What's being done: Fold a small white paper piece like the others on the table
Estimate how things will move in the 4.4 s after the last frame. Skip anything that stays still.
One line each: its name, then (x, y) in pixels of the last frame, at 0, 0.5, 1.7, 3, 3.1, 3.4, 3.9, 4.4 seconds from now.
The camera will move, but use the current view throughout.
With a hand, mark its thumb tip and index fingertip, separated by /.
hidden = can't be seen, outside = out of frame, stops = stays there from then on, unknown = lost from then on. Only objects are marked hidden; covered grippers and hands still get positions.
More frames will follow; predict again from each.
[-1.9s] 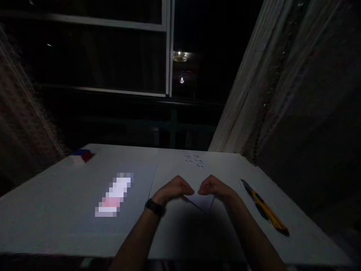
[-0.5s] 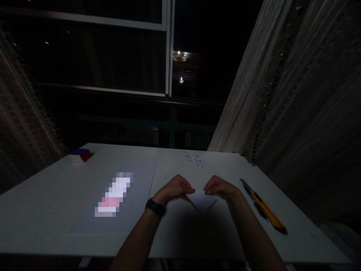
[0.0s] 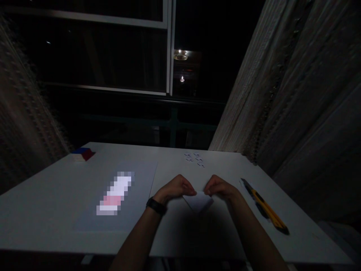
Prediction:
folded white paper: (197, 202) (190, 172) (191, 182) (193, 182) (193, 182) (192, 183) (188, 185) (189, 186)
left hand: (197, 195)/(195, 196) (187, 170)/(186, 171) (192, 175)/(190, 174) (190, 176)/(190, 175) (191, 177)/(191, 176) (190, 178)/(190, 175) (188, 175)/(189, 170) (188, 176)/(190, 172)
right hand: (208, 194)/(205, 194) (205, 176)/(201, 161) (200, 170)/(198, 176) (203, 182)/(196, 172) (203, 183)/(197, 172) (204, 183)/(196, 173) (204, 183)/(198, 179) (203, 182)/(198, 180)

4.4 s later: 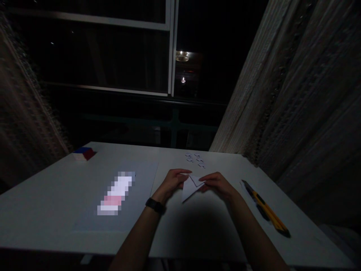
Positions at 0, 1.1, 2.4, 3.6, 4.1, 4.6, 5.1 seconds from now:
folded white paper: (191, 187) (190, 172) (190, 171) (197, 168) (198, 168) (198, 168) (195, 170)
left hand: (189, 177)/(191, 173) (179, 163)/(178, 161) (190, 174)/(187, 169) (191, 173)/(193, 168) (193, 175)/(192, 169) (196, 175)/(194, 173) (194, 174)/(193, 175)
right hand: (204, 183)/(199, 180) (199, 178)/(196, 177) (197, 174)/(202, 168) (198, 173)/(199, 175) (199, 172)/(200, 174) (200, 171)/(201, 173) (197, 175)/(200, 176)

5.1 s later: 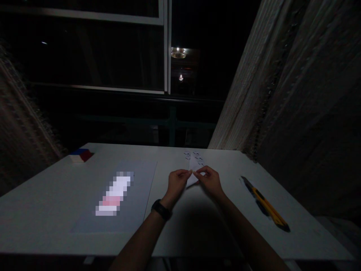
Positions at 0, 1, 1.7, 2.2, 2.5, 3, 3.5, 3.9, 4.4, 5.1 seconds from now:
folded white paper: (193, 169) (190, 169) (192, 170) (192, 171) (192, 172) (190, 169) (187, 168) (187, 167) stops
left hand: (192, 172)/(192, 174) (187, 169)/(188, 173) (191, 171)/(191, 176) (189, 172)/(190, 177) (191, 172)/(192, 176) (187, 170)/(188, 174) (186, 169)/(186, 175) (185, 168)/(185, 177) stops
right hand: (195, 173)/(198, 174) (197, 172)/(198, 175) (195, 174)/(194, 177) (195, 174)/(198, 179) (196, 173)/(199, 179) (189, 178)/(188, 181) (187, 181)/(190, 186) stops

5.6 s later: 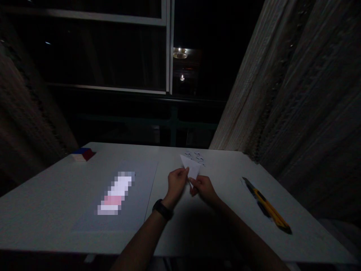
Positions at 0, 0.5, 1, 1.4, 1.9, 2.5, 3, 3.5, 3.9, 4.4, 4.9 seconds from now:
folded white paper: (191, 167) (192, 169) (194, 173) (196, 175) (197, 176) (186, 165) (186, 167) (193, 172) (194, 176) stops
left hand: (189, 169)/(188, 177) (190, 170)/(190, 179) (193, 172)/(191, 182) (196, 174)/(193, 183) (197, 175)/(195, 183) (185, 167)/(185, 177) (192, 172)/(189, 171) (200, 184)/(198, 175) (194, 173)/(196, 174) (188, 169)/(192, 170) (189, 170)/(190, 176)
right hand: (190, 178)/(191, 185) (194, 175)/(193, 184) (199, 170)/(197, 182) (202, 169)/(203, 180) (204, 169)/(203, 177) (190, 179)/(191, 187) (195, 173)/(195, 184) (201, 172)/(202, 175) (200, 174)/(201, 173) (199, 173)/(195, 171) (196, 175)/(201, 178)

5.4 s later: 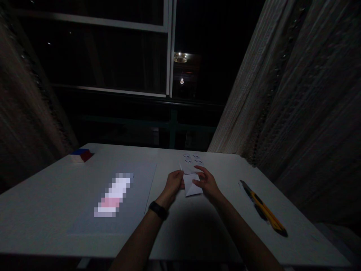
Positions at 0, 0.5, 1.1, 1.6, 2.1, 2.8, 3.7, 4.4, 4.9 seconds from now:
folded white paper: (191, 181) (192, 179) (189, 178) (190, 180) (191, 183) (189, 187) (191, 188) (192, 191) (192, 191)
left hand: (186, 172)/(188, 174) (190, 176)/(188, 173) (189, 175)/(186, 172) (191, 177)/(188, 171) (193, 180)/(190, 176) (188, 179)/(190, 177) (191, 177)/(194, 178) (192, 179)/(193, 180) (191, 178)/(190, 185)
right hand: (194, 182)/(195, 168) (198, 174)/(196, 175) (196, 176)/(195, 176) (200, 173)/(199, 176) (195, 179)/(196, 174) (198, 179)/(197, 177) (195, 176)/(193, 175) unknown

